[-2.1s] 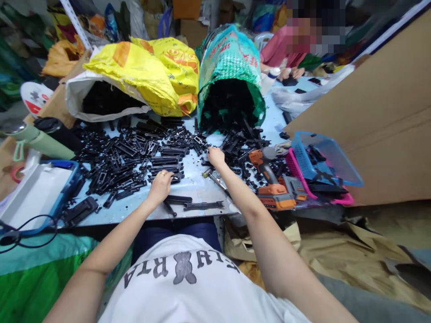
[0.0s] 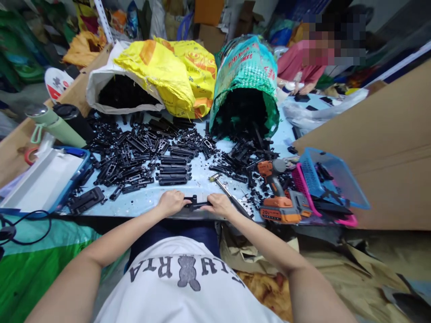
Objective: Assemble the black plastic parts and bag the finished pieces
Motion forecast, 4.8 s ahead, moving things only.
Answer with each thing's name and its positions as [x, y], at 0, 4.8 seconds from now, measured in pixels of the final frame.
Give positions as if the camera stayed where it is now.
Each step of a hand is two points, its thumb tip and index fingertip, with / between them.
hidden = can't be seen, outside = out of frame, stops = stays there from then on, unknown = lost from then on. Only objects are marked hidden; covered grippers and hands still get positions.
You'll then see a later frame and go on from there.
orange cordless drill: [277, 188] [179, 175]
black hinged plastic piece: [185, 200] [185, 191]
left hand: [190, 203]/[181, 202] [189, 187]/[184, 173]
right hand: [201, 209]/[209, 205] [175, 187]/[172, 180]

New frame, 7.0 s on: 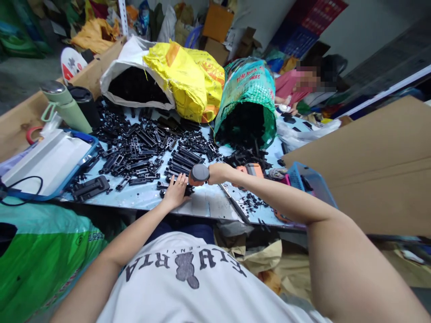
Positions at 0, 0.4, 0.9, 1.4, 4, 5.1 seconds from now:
orange cordless drill: [219, 175] [218, 185] [283, 197] [277, 192] hidden [274, 195]
black hinged plastic piece: [183, 191] [174, 194] [175, 192] [184, 191] hidden hidden
stack of assembled black pieces: [182, 165] [182, 165] [182, 165] [182, 169] outside hidden
left hand: [191, 197]/[189, 179] [191, 197]/[190, 180] [194, 197]/[190, 178] [182, 190]/[177, 184] outside [137, 147]/[131, 147]
right hand: [211, 185]/[209, 181] [210, 194]/[209, 190] [266, 188]/[267, 188] [264, 186]/[269, 187] outside [146, 143]/[147, 136]

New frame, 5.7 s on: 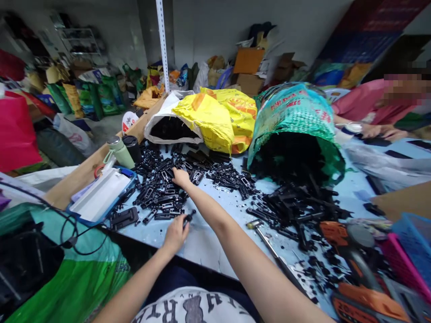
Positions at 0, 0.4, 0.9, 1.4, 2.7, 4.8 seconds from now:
short black plastic link: [189, 218] [187, 238] [203, 230] [212, 227] [200, 239] [200, 239]
flat black plastic bar: hidden [209, 199] [224, 241] [224, 240] [210, 231] [210, 231]
left hand: [188, 224]/[188, 218] [184, 244]/[182, 238] [207, 238]/[207, 228] [211, 234]/[213, 221] [195, 246]/[196, 231] unknown
right hand: [169, 175]/[174, 168] [205, 204]/[204, 198] [228, 252]/[227, 235] [220, 232]/[214, 217] [240, 161]/[242, 157] [249, 243]/[247, 234]

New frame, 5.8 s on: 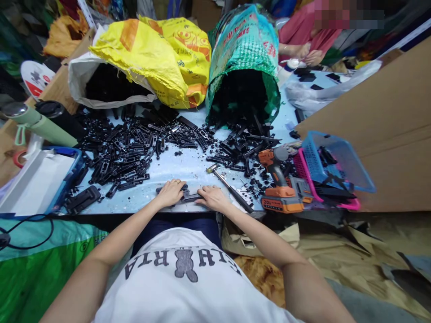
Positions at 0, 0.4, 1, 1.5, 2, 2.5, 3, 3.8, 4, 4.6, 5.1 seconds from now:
flat black plastic bar: [172, 189] [169, 190] [169, 191] [178, 184] stops
left hand: [183, 191]/[187, 184] [189, 204]/[185, 187] [187, 197]/[183, 187] [177, 154]/[179, 150] [163, 170]/[166, 170] [155, 178]/[160, 179] [151, 178]/[156, 178] [145, 168]/[147, 168] [159, 180]/[161, 181] [168, 183]/[170, 180] [83, 169]/[79, 167]
right hand: [196, 201]/[201, 195] [193, 201]/[198, 195] [193, 195]/[198, 192] [201, 189]/[202, 186] [180, 154]/[179, 151] [188, 159]/[187, 157] [191, 172]/[190, 171] [192, 171]/[193, 170] [195, 177]/[196, 176] [193, 183]/[192, 186] [186, 185]/[186, 181]

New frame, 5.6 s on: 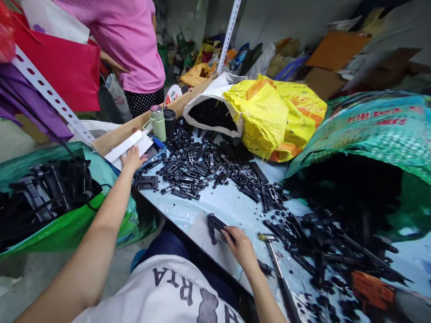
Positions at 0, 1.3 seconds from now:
black smartphone: [150, 154] [169, 149]
white box lid: [128, 147] [133, 157]
left hand: [147, 158]/[140, 147] [164, 158]/[167, 160]

